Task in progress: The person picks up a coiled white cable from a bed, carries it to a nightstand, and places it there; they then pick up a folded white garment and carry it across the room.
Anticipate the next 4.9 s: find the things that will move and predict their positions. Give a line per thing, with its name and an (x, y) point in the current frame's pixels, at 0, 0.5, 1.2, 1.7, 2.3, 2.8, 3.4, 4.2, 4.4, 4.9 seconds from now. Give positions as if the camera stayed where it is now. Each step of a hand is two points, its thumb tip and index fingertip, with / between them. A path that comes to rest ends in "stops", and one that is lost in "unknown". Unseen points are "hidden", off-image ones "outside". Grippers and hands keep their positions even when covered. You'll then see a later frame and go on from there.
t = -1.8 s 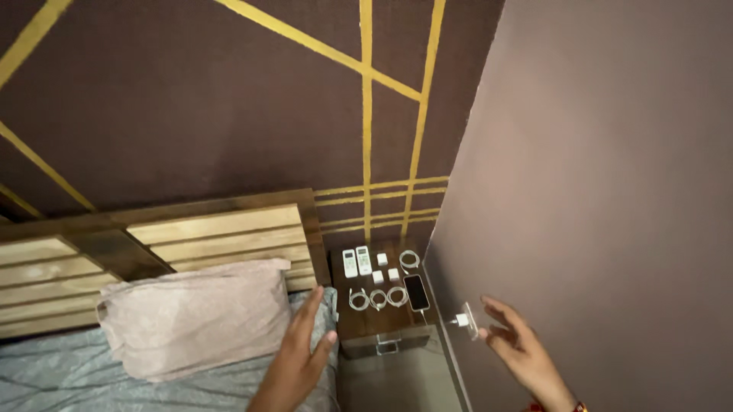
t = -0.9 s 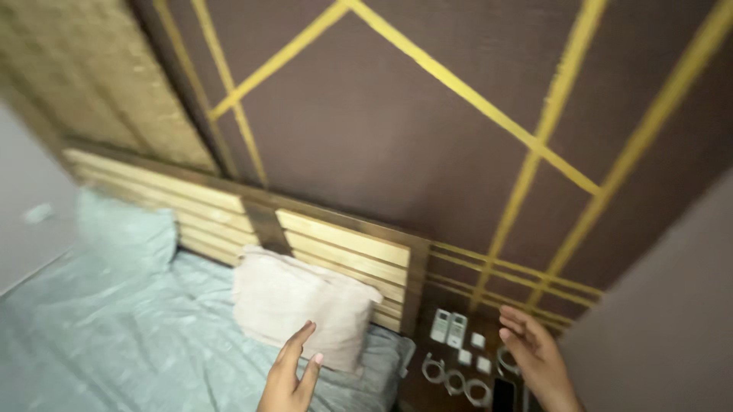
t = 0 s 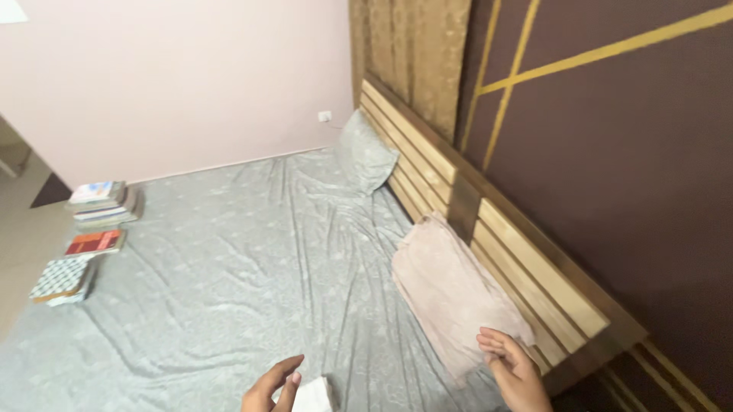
stack of folded white cloths: (309, 399) (309, 399) (309, 399) (309, 399) outside outside outside (254, 379) (245, 379) (202, 370)
left hand: (296, 372)/(298, 358) (220, 387)/(219, 373) (202, 406)/(194, 388) outside outside outside outside (210, 389)/(222, 381) (199, 392)/(214, 388) (154, 406)/(166, 391)
right hand: (492, 358)/(484, 335) (402, 339)/(399, 325) (325, 351)/(328, 326) (347, 376)/(352, 356) outside outside outside (286, 355)/(285, 342) (278, 350)/(280, 338) (238, 342)/(241, 312)

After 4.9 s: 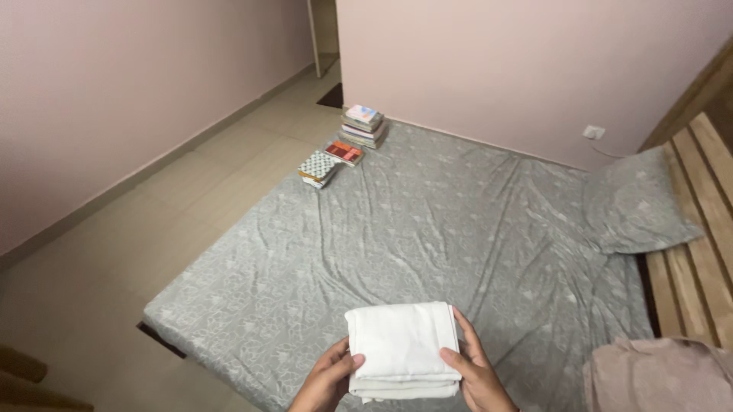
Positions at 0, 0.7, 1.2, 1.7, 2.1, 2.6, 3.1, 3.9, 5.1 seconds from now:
stack of folded white cloths: (403, 349) (292, 321) (203, 324) (132, 326) (75, 315) (67, 281) (63, 259) (33, 222) outside
left hand: (359, 353)/(365, 338) (256, 339)/(237, 314) (174, 350)/(177, 322) (104, 367)/(105, 345) (52, 362)/(50, 348) (53, 331)/(48, 320) (44, 306)/(43, 297) (19, 257)/(22, 247) outside
right hand: (445, 348)/(453, 314) (337, 309)/(348, 283) (261, 313)/(269, 283) (199, 309)/(199, 286) (145, 297)/(138, 274) (127, 266)/(113, 248) (124, 246)/(111, 230) (86, 213)/(85, 203) (25, 202)/(25, 199)

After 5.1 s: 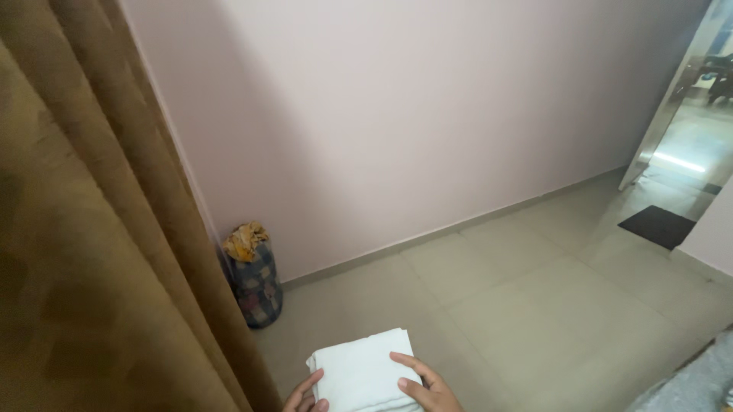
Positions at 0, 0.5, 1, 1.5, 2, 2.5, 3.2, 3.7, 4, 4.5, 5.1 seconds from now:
stack of folded white cloths: (364, 372) (373, 331) (395, 299) (402, 269) (408, 260) (426, 251) (499, 243) (537, 254) (564, 254) (577, 252) (578, 246)
left hand: (325, 394)/(320, 373) (333, 354)/(329, 335) (357, 314)/(356, 300) (365, 278)/(370, 262) (376, 256)/(386, 250) (393, 246)/(400, 239) (468, 236)/(474, 225) (504, 242)/(512, 233) (530, 236)/(539, 230) (541, 233)/(551, 230) (542, 226)/(551, 224)
right hand: (402, 380)/(393, 359) (411, 329)/(399, 315) (430, 305)/(421, 289) (427, 279)/(426, 268) (431, 258)/(424, 252) (447, 264)/(450, 256) (527, 255)/(526, 247) (565, 271)/(571, 261) (591, 277)/(601, 268) (596, 275)/(609, 270) (594, 265)/(610, 262)

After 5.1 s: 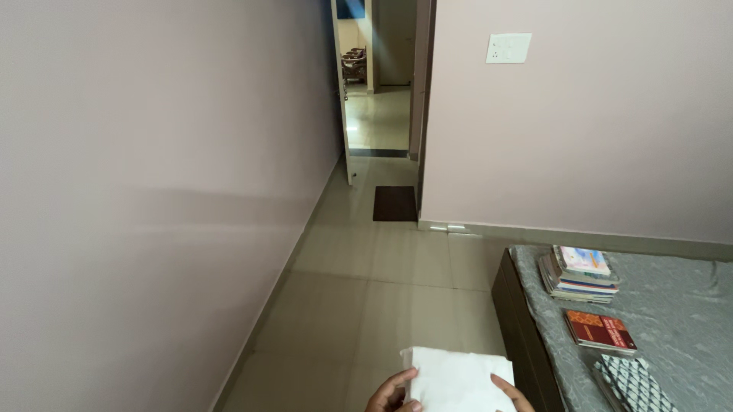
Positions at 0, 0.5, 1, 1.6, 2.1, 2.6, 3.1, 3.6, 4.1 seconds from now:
stack of folded white cloths: (459, 382) (453, 338) (468, 297) (481, 291) (492, 290) (474, 277) (465, 275) (494, 269) (559, 280)
left hand: (417, 401)/(414, 374) (419, 352)/(412, 332) (438, 313)/(430, 296) (446, 310)/(445, 293) (461, 296)/(456, 282) (441, 273)/(439, 262) (432, 270)/(436, 261) (460, 266)/(466, 255) (519, 275)/(526, 262)
right hand: (485, 390)/(485, 363) (478, 347)/(477, 327) (494, 301)/(488, 282) (501, 290)/(494, 268) (521, 307)/(514, 281) (511, 305)/(505, 280) (494, 298)/(493, 276) (520, 292)/(524, 275) (590, 307)/(595, 288)

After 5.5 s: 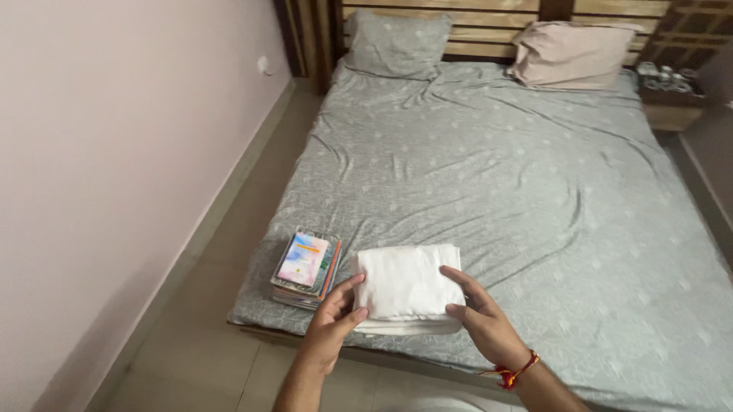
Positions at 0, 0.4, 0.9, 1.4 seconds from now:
stack of folded white cloths: (409, 287) (417, 306) (454, 333) (522, 350)
left hand: (367, 312)/(363, 278) (371, 326)/(375, 289) (404, 345)/(411, 309) (472, 358)/(475, 320)
right hand: (449, 309)/(443, 273) (457, 336)/(457, 296) (494, 378)/(497, 334) (567, 392)/(565, 347)

